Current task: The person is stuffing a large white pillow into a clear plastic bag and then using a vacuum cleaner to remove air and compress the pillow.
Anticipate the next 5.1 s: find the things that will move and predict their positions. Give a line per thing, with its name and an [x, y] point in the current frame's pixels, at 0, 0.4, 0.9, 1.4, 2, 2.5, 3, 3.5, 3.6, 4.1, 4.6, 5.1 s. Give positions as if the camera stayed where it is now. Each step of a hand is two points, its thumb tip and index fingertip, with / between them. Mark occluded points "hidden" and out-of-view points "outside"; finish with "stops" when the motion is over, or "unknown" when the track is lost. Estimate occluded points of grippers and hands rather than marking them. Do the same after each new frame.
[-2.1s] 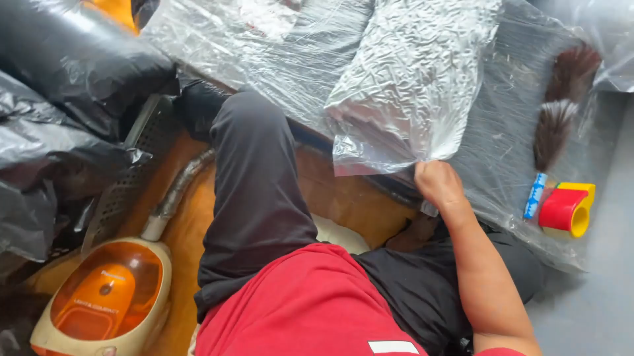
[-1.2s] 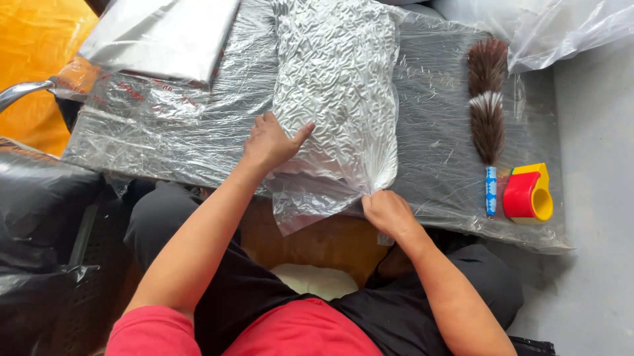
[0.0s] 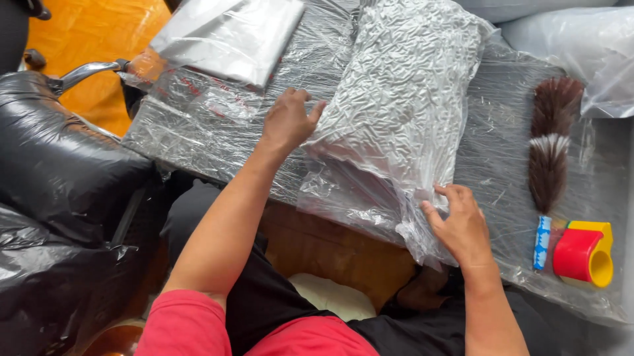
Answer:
pack of folded plastic bags: [230, 38] [230, 38] [230, 38] [230, 38] [240, 33] [238, 33] [236, 27] [231, 24] [231, 25] [233, 26] [243, 32] [242, 34]
left hand: [321, 103]/[304, 99] [220, 91]/[214, 77] [208, 87]/[190, 52] [194, 76]/[164, 51] [166, 49]/[171, 55] [179, 57]/[182, 61] [182, 56]/[180, 55] [176, 52]/[179, 53] [178, 52]/[180, 52] [183, 55]/[186, 51] [188, 60]/[186, 62] [187, 62]/[184, 63]
right hand: [424, 205]/[438, 192] [435, 188]/[438, 175] [239, 105]/[237, 96] [231, 80]/[232, 66] [232, 80]/[236, 70] [233, 77]/[234, 73] [217, 69]/[219, 67] [221, 63]/[218, 63] [222, 59]/[217, 58] [222, 59]/[220, 59] [231, 74]/[245, 65] [237, 72]/[250, 79]

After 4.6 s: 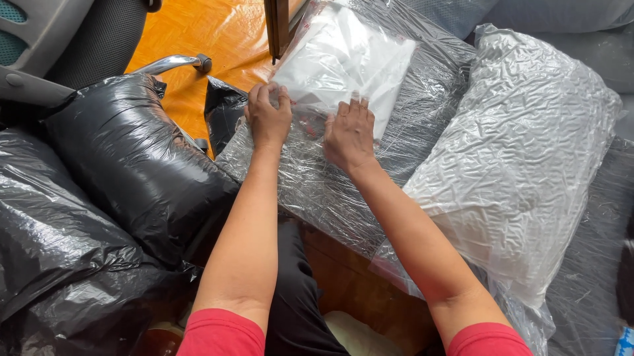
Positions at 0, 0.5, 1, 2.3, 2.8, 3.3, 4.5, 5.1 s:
pack of folded plastic bags: [344, 67] [341, 69] [335, 75] [341, 85] [349, 93] [352, 93] [343, 99] [350, 103]
large translucent plastic bag: hidden hidden hidden hidden hidden hidden [355, 138] [370, 148]
left hand: [284, 89]/[278, 87] [282, 91]/[276, 88] [282, 91]/[274, 89] [296, 94]/[289, 95] [323, 79]/[320, 74] [327, 82]/[320, 77] [332, 83]/[318, 72] [337, 73]/[328, 58]
right hand: [328, 114]/[341, 103] [333, 111]/[341, 117] [346, 108]/[350, 101] [368, 131]/[376, 121] [368, 134]/[373, 135] [391, 143]/[392, 143] [382, 133]/[380, 134] [379, 152]/[409, 122]

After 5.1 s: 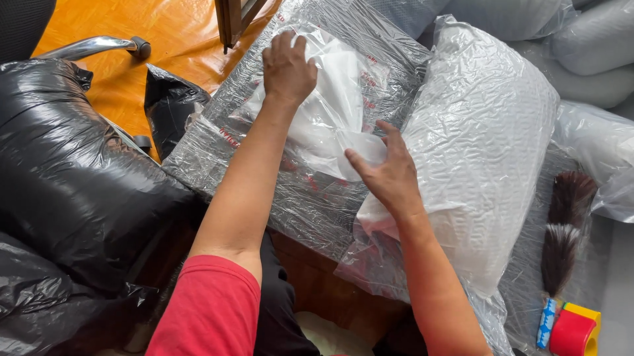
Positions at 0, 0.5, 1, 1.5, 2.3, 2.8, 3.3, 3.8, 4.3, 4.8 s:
pack of folded plastic bags: [322, 94] [319, 93] [316, 89] [312, 92] [307, 96] [300, 110] [297, 121] [299, 112] [311, 108] [307, 114]
large translucent plastic bag: [347, 148] [334, 148] [343, 154] [330, 152] [328, 151] [318, 160] [316, 161] [323, 165] [338, 178] [325, 165]
left hand: [311, 61]/[302, 43] [319, 64]/[303, 55] [318, 68]/[302, 57] [321, 67]/[303, 52] [342, 94]/[335, 71] [343, 77]/[322, 64] [327, 76]/[317, 73] [311, 49]/[301, 49] [296, 35]/[287, 32] [307, 38]/[296, 41]
right hand: [357, 153]/[388, 124] [363, 160]/[358, 140] [385, 155]/[378, 154] [357, 163]/[355, 149] [340, 180]/[337, 176] [328, 172]/[330, 165] [326, 177]/[333, 179] [328, 223]/[320, 216] [356, 264]/[354, 270] [341, 212]/[351, 200]

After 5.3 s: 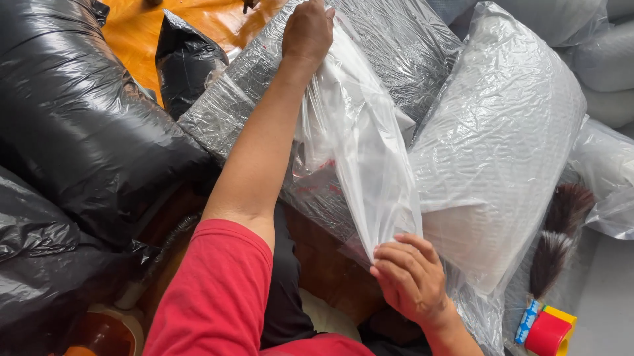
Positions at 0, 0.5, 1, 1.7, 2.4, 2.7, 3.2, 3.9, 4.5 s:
pack of folded plastic bags: [342, 99] [341, 101] [317, 97] [323, 90] [322, 95] [314, 85] [316, 86] [316, 79] [330, 98]
large translucent plastic bag: [376, 173] [370, 183] [357, 185] [382, 179] [372, 172] [397, 168] [440, 182] [456, 208] [440, 178]
left hand: [331, 11]/[320, 10] [332, 10]/[324, 11] [361, 70]/[359, 49] [369, 124]/[389, 91] [375, 101]/[384, 96] [368, 73]/[373, 71] [359, 62]/[365, 58] [364, 90]/[366, 58] [358, 174]/[360, 153]
right hand: [373, 264]/[378, 264] [366, 282]/[372, 279] [382, 153]/[389, 153] [412, 150]/[431, 146] [376, 166]/[375, 157] [435, 176]/[436, 162] [525, 238]/[521, 217] [513, 263]/[576, 245] [467, 180]/[476, 179]

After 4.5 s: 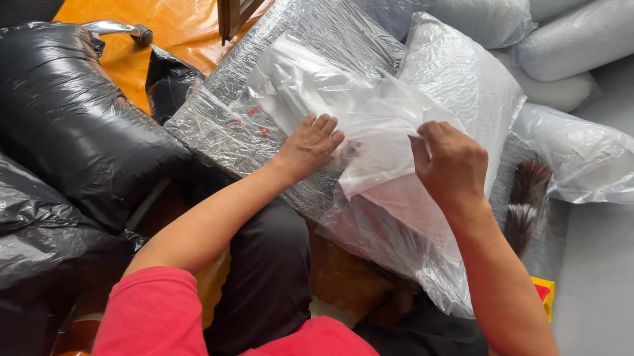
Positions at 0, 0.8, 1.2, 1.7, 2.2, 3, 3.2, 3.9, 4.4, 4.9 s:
pack of folded plastic bags: [302, 91] [294, 85] [301, 86] [304, 83] [305, 87] [297, 88] [304, 91] [297, 94] [290, 81] [281, 69]
large translucent plastic bag: [396, 138] [413, 136] [425, 144] [438, 166] [449, 188] hidden hidden hidden [461, 232] [461, 232]
left hand: [334, 155]/[333, 136] [338, 161]/[336, 105] [332, 146]/[333, 115] [309, 123]/[315, 115] [308, 117]/[313, 111] [293, 124]/[297, 109] [289, 112]/[296, 104] [273, 133]/[262, 133] [264, 121]/[259, 124] [264, 134]/[260, 135]
right hand: [418, 137]/[424, 135] [479, 113]/[486, 102] [505, 148]/[507, 130] [525, 224]/[529, 232] [575, 237]/[577, 257] unknown

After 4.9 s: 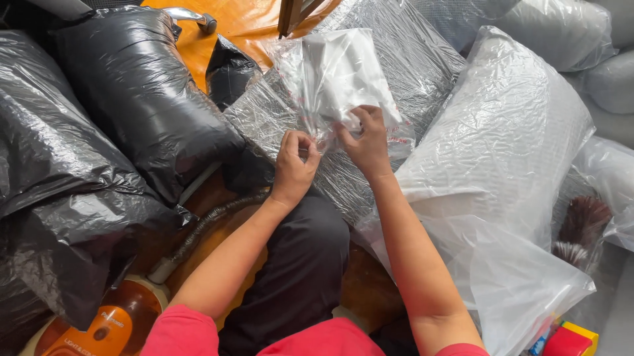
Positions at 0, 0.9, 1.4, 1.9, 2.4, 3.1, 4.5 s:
pack of folded plastic bags: [339, 84] [339, 87] [331, 88] [332, 90] [337, 91] [336, 114] [355, 74]
left hand: [313, 145]/[308, 146] [319, 167]/[305, 132] [290, 147]/[278, 121] [300, 120]/[290, 111] [319, 122]/[304, 110] [301, 116]/[300, 99] [326, 78]/[295, 38]
right hand: [337, 126]/[349, 112] [348, 113]/[354, 113] [362, 113]/[368, 108] [342, 132]/[353, 107] [336, 114]/[339, 86] [371, 113]/[382, 124] [362, 108]/[374, 110]

